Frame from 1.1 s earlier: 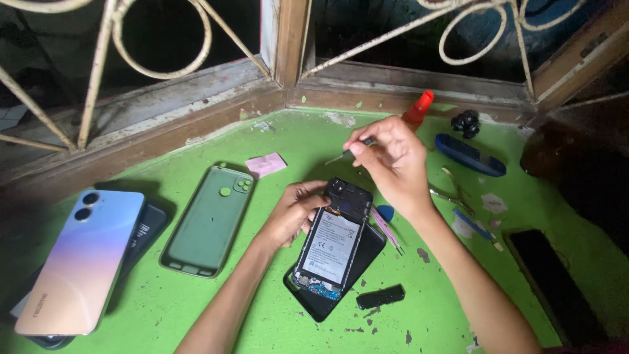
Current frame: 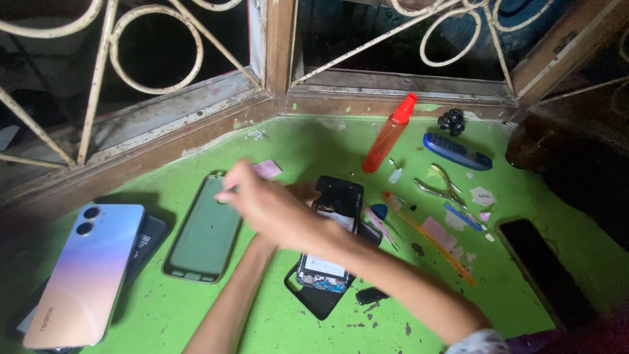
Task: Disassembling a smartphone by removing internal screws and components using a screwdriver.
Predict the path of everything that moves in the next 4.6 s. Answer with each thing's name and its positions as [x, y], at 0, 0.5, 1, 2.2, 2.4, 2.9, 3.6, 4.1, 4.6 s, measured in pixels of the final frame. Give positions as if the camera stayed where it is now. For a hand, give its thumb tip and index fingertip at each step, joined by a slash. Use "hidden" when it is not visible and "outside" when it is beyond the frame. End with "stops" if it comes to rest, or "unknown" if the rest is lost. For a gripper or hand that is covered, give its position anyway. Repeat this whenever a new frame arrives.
small dark screwdriver: hidden [354, 178] [377, 182] [401, 197] stops
left hand: [302, 198]/[311, 185] [315, 193]/[323, 192] [312, 198]/[318, 198] [319, 197]/[328, 192] [318, 196]/[328, 191] [318, 199]/[325, 195] stops
right hand: [230, 201]/[230, 189] [352, 179]/[357, 172] [388, 173]/[391, 170] [339, 204]/[346, 198] [340, 203]/[329, 195] [338, 202]/[326, 196] [337, 198]/[328, 185] [336, 208]/[346, 204] [340, 207]/[342, 197]

